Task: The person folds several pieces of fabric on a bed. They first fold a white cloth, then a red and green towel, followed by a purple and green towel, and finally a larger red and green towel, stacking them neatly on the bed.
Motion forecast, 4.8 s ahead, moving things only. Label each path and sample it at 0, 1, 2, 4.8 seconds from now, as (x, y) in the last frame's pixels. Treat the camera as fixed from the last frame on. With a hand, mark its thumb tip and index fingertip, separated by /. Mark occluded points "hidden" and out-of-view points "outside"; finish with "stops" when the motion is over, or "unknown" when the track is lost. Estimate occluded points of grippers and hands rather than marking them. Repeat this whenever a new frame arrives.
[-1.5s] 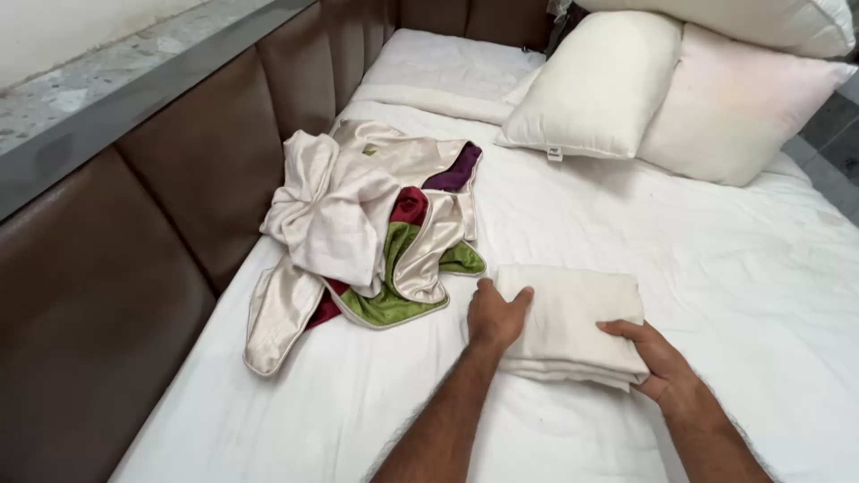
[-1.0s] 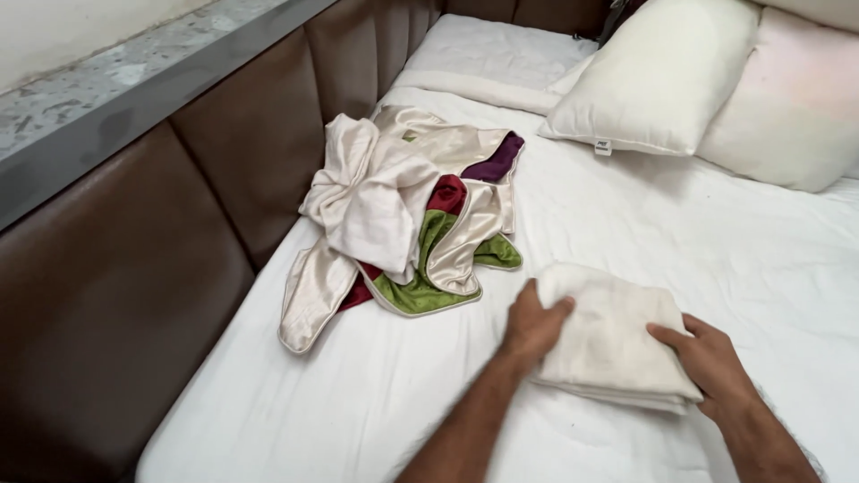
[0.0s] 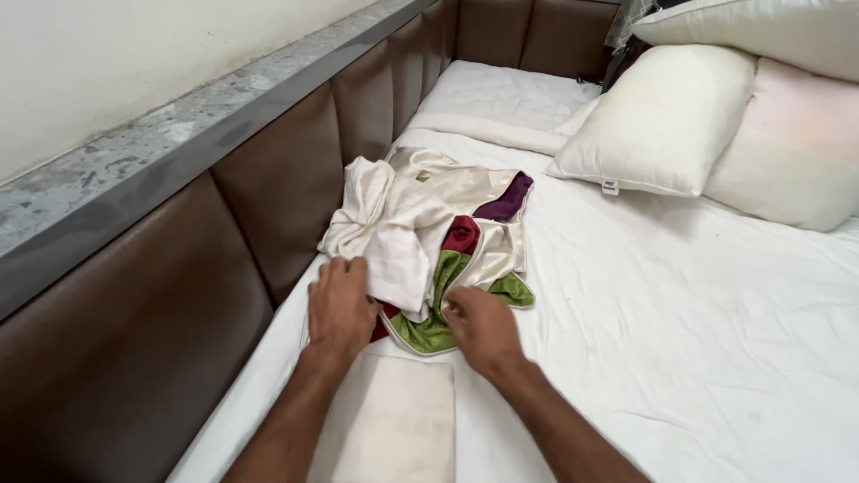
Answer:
white striped pillowcase: (389, 231) (468, 243) (676, 322) (632, 359)
left hand: (375, 305)/(363, 267) (482, 225)/(471, 220) (570, 252)/(570, 236) (513, 387)/(503, 398)
right hand: (446, 313)/(451, 309) (574, 245)/(583, 235) outside (718, 326)/(734, 341)

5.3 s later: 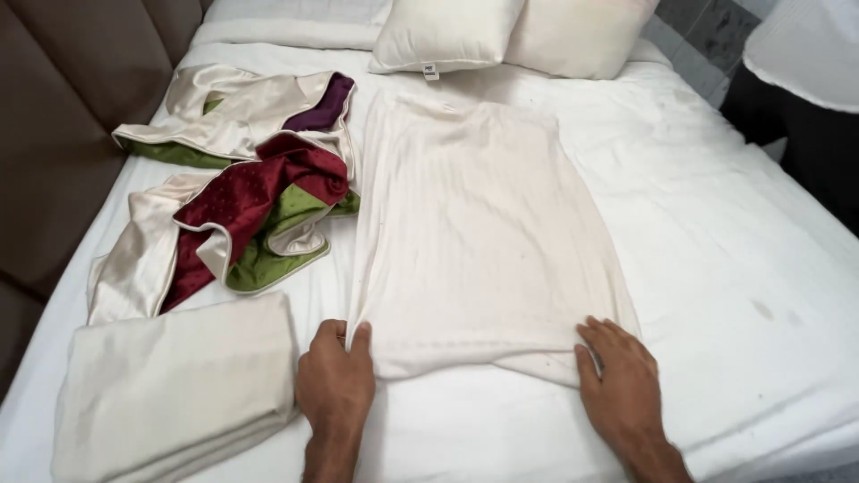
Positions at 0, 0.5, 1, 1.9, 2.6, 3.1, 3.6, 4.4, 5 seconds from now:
white striped pillowcase: (481, 241) (480, 257) (484, 259) (483, 267) (492, 264) (486, 282) (474, 296) (471, 222) (467, 206)
left hand: (365, 330)/(344, 335) (356, 341)/(320, 345) (339, 371)/(323, 366) (352, 335)/(330, 348) (354, 357)/(333, 367) (349, 391)/(340, 387) unknown
right hand: (582, 349)/(584, 329) (636, 369)/(646, 362) (658, 366)/(656, 373) (640, 364)/(651, 364) (665, 365)/(661, 373) (677, 405)/(681, 396) (730, 452)/(713, 435) (583, 165)/(581, 169) (563, 120)/(566, 137)

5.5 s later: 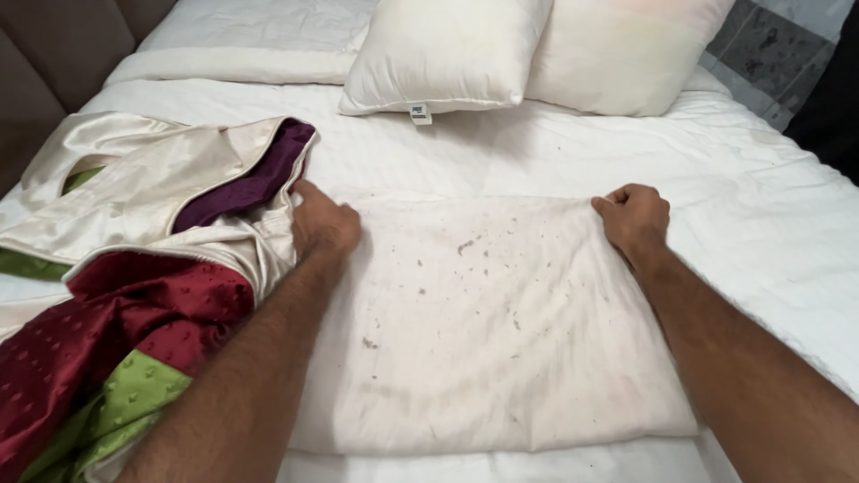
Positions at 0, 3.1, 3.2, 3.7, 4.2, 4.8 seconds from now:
white striped pillowcase: (490, 322) (621, 423) (602, 445) (576, 434) (553, 435) (539, 460)
right hand: (597, 202)/(611, 206) (765, 277)/(776, 269) (724, 270)/(736, 258) (567, 247)/(584, 247) (510, 274)/(526, 265) (477, 259)/(487, 251)

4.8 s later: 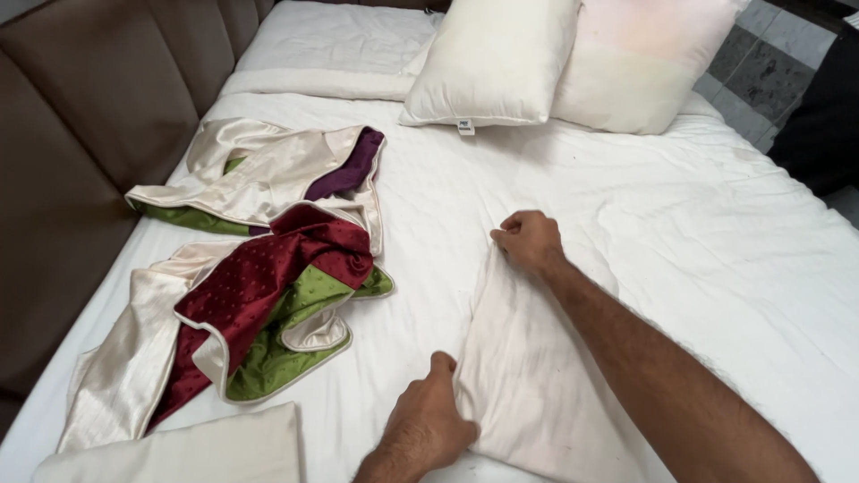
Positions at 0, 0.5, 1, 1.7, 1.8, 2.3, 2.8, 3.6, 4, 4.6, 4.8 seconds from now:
white striped pillowcase: (544, 369) (541, 373) (550, 371) (552, 358) (556, 350) (564, 325) (570, 307) (541, 368) (542, 370) (288, 446) outside
left hand: (469, 429)/(446, 367) (533, 276)/(522, 241) (520, 295)/(501, 260) (505, 325)/(467, 297) (514, 315)/(478, 282) (510, 291)/(514, 253) (491, 316)/(497, 301) (508, 326)/(490, 298) (495, 331)/(482, 300) (228, 407)/(228, 339) (129, 480)/(139, 408)
right hand: (501, 235)/(508, 230) (539, 270)/(532, 248) (579, 315)/(600, 284) (610, 359)/(626, 348) (615, 346)/(626, 337) (651, 303)/(647, 268) (654, 343)/(664, 326) (578, 348)/(585, 319) (577, 358)/(589, 329) (358, 400)/(360, 361) (278, 474)/(283, 412)

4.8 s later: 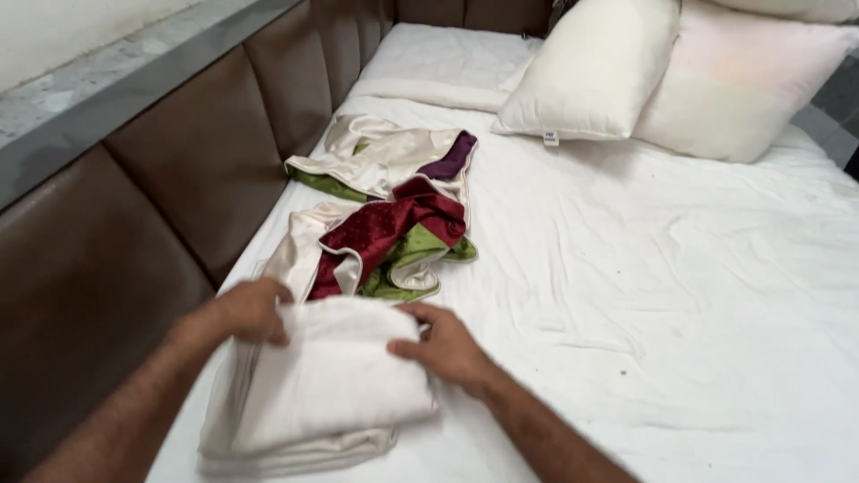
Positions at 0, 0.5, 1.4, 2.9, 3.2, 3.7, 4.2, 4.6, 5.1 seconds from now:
white striped pillowcase: (338, 372) (346, 362) (341, 342) stops
red and green satin cover: (400, 241) (400, 241) (415, 227) (512, 200) (524, 212) (565, 224) (609, 122) (617, 250) (616, 396)
left hand: (286, 341)/(292, 300) (301, 333)/(297, 308) (418, 173)/(413, 176) (466, 164)/(476, 149) (449, 172)/(443, 162) (470, 138)/(464, 136) outside (468, 197)/(465, 192) (488, 412)/(489, 391)
right hand: (391, 347)/(394, 314) (403, 326)/(405, 311) (447, 188)/(446, 169) (641, 133)/(638, 139) (664, 148)/(653, 154) (711, 156)/(697, 173) outside (825, 261)/(803, 260) (816, 399)/(801, 420)

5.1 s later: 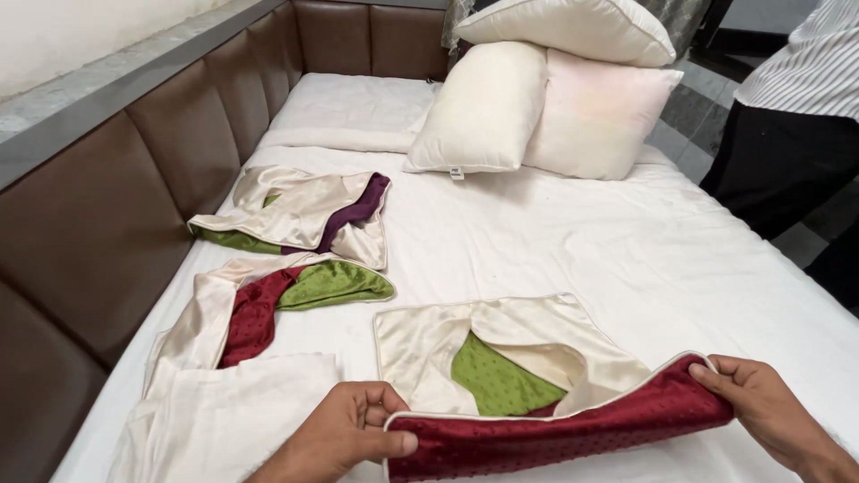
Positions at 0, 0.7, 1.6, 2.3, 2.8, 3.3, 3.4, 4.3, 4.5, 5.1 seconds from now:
red and green satin cover: (530, 396) (508, 346) (502, 344) (504, 353) (503, 358) (497, 361) (498, 361) (495, 367) (493, 361) (482, 343)
left hand: (409, 439)/(410, 417) (383, 293)/(373, 287) (455, 312)/(451, 286) (473, 339)/(454, 302) (492, 330)/(471, 302) (495, 341)/(475, 310) (496, 341)/(475, 310) (623, 387)/(609, 364) (641, 394)/(614, 362) (578, 329)/(567, 323)
right hand: (691, 362)/(685, 383) (593, 275)/(592, 281) (531, 302)/(531, 285) (541, 324)/(551, 293) (554, 323)/(557, 303) (572, 335)/(582, 339) (576, 334)/(582, 335) (588, 313)/(597, 308) (577, 305)/(590, 307) (564, 262)/(567, 277)

